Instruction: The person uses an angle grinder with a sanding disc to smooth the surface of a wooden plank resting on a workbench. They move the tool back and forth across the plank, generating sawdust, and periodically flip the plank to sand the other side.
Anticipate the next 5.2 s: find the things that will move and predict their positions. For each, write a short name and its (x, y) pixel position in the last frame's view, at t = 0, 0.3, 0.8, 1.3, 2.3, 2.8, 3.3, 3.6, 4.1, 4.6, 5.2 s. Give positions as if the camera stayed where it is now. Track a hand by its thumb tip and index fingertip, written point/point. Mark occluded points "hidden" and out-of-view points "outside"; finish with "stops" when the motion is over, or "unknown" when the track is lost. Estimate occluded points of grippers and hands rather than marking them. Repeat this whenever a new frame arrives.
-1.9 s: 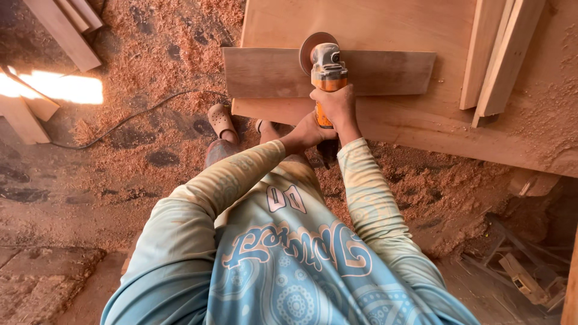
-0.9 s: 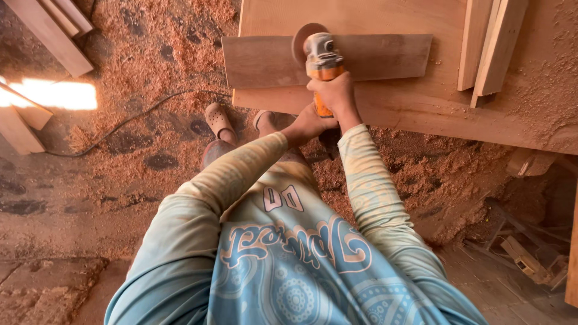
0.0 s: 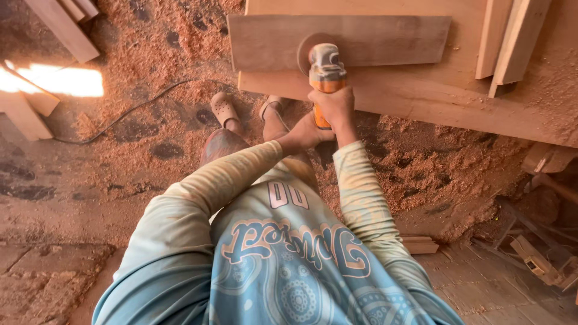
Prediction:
orange angle grinder: (328, 85) (280, 85) (318, 92) (317, 91) (304, 77) (303, 86) (399, 94) (434, 95) (440, 90) (359, 69) (426, 99)
left hand: (337, 136)/(336, 121) (303, 131)/(300, 116) (331, 140)/(331, 126) (339, 137)/(338, 126) (321, 127)/(321, 116) (325, 132)/(323, 124) (406, 140)/(403, 133) (425, 141)/(421, 132) (435, 132)/(429, 124) (379, 117)/(373, 110) (452, 230)/(437, 201)
right hand: (314, 94)/(321, 91) (264, 96)/(279, 94) (306, 103)/(312, 96) (307, 104)/(315, 98) (291, 88)/(302, 85) (296, 103)/(310, 97) (390, 103)/(394, 99) (421, 98)/(422, 97) (428, 92)/(429, 90) (357, 81)/(363, 77) (411, 101)/(418, 91)

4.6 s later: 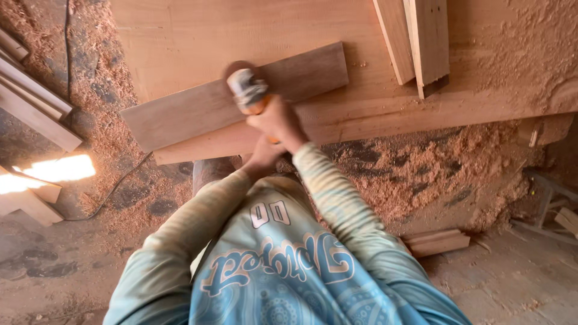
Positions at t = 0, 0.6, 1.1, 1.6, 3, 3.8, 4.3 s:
orange angle grinder: (256, 103) (322, 116) (256, 131) (239, 140) (125, 161) (219, 142) (303, 121)
flat wooden plank: (237, 97) (237, 97) (237, 97) (222, 92) (224, 97) (236, 97) (238, 104)
left hand: (293, 141)/(291, 134) (206, 313)/(243, 263) (120, 175)/(82, 160) (127, 131)/(118, 114) (132, 140)/(119, 120) (126, 128)/(125, 116) (133, 132)/(134, 120)
right hand: (255, 116)/(262, 109) (307, 122)/(314, 110) (239, 142)/(242, 124) (222, 150)/(228, 138) (111, 179)/(132, 166) (207, 157)/(218, 150) (288, 134)/(294, 123)

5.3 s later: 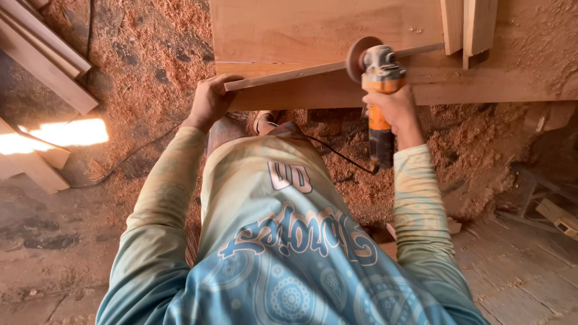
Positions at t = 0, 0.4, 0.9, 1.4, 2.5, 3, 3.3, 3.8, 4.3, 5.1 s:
orange angle grinder: (383, 88) (302, 96) (256, 105) (310, 104) (280, 95) (300, 99) (379, 95) (441, 79) (279, 84) (386, 79)
flat wooden plank: (334, 69) (331, 63) (314, 61) (329, 63) (331, 58) (332, 59) (340, 65) (332, 66) (331, 51) (330, 59)
left hand: (238, 92)/(241, 80) (237, 86)/(241, 74) (246, 93)/(237, 76) (236, 84)/(239, 72) (238, 80)/(239, 67) (237, 80)/(240, 69) (240, 87)/(245, 73) (242, 86)/(244, 75) (244, 71)/(244, 66) (240, 83)/(242, 73)
right hand: (366, 99)/(370, 89) (290, 110)/(295, 103) (245, 119)/(255, 114) (297, 117)/(303, 108) (270, 108)/(282, 104) (289, 113)/(299, 107) (364, 108)/(368, 101) (425, 80)/(432, 70) (270, 99)/(279, 93) (371, 85)/(374, 79)

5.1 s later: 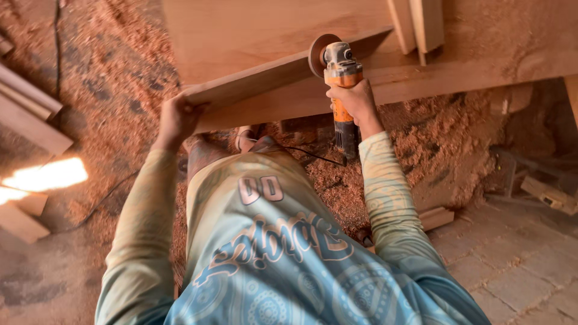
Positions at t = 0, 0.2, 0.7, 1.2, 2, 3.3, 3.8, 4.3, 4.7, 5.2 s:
orange angle grinder: (343, 83) (385, 77) (407, 77) (255, 106) (310, 95) (358, 103) (307, 121) (267, 114) (267, 109) (323, 77)
flat wooden plank: (289, 71) (290, 75) (287, 72) (284, 67) (285, 69) (303, 59) (300, 48) (292, 43) stops
left hand: (205, 105)/(206, 95) (206, 109)/(205, 98) (201, 112)/(197, 103) (202, 103)/(199, 93) (204, 102)/(202, 89) (205, 93)/(213, 99) (207, 92)/(211, 108) (214, 110)/(198, 81) (211, 96)/(213, 82) (209, 93)/(212, 81)
right hand: (331, 91)/(333, 85) (371, 85)/(374, 77) (395, 80)/(397, 73) (247, 121)/(251, 109) (299, 108)/(301, 100) (346, 114)/(346, 99) (295, 133)/(292, 116) (259, 134)/(263, 123) (259, 123)/(268, 115) (314, 91)/(321, 86)

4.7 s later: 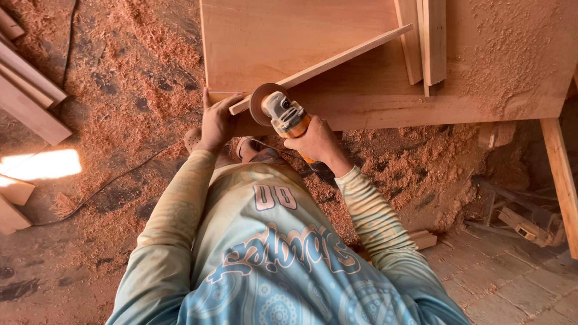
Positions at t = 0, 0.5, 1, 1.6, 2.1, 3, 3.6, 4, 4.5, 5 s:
orange angle grinder: (295, 126) (347, 101) (398, 73) (428, 50) (357, 79) (304, 110) (394, 73) (446, 44) (324, 117) (292, 133)
right hand: (287, 139)/(295, 132) (338, 113)/(343, 109) (385, 84)/(388, 77) (415, 53)/(417, 45) (346, 91)/(347, 81) (295, 126)/(300, 119) (380, 85)/(382, 78) (433, 48)/(436, 42) (318, 134)/(319, 125) (290, 149)/(298, 137)

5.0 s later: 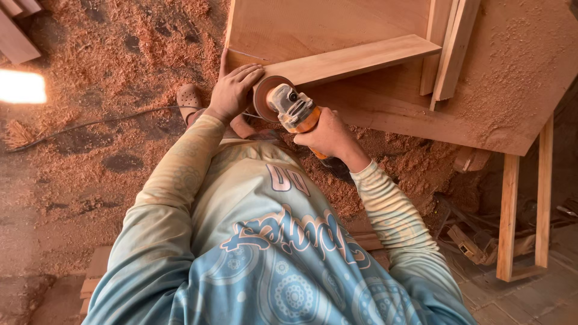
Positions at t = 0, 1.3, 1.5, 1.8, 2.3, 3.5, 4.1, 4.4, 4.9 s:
orange angle grinder: (303, 120) (460, 75) (438, 80) (383, 94) (301, 113) (462, 94) (426, 130) (412, 132) (376, 115)
flat wooden plank: (346, 62) (341, 68) (334, 67) (338, 66) (340, 59) (345, 66) (359, 63) (362, 67) (219, 48)
left hand: (255, 84)/(264, 69) (246, 82)/(257, 73) (244, 85)/(253, 72) (248, 86)/(256, 71) (254, 85)/(260, 64) (241, 75)/(255, 63) (282, 85)/(283, 31) (288, 104)/(293, 45) (192, 157)/(153, 120)
right hand: (298, 136)/(308, 125) (449, 80)/(450, 73) (424, 85)/(425, 76) (369, 107)/(371, 100) (293, 131)/(300, 121) (452, 89)/(451, 86) (417, 132)/(417, 125) (406, 131)/(404, 124) (370, 118)/(369, 109)

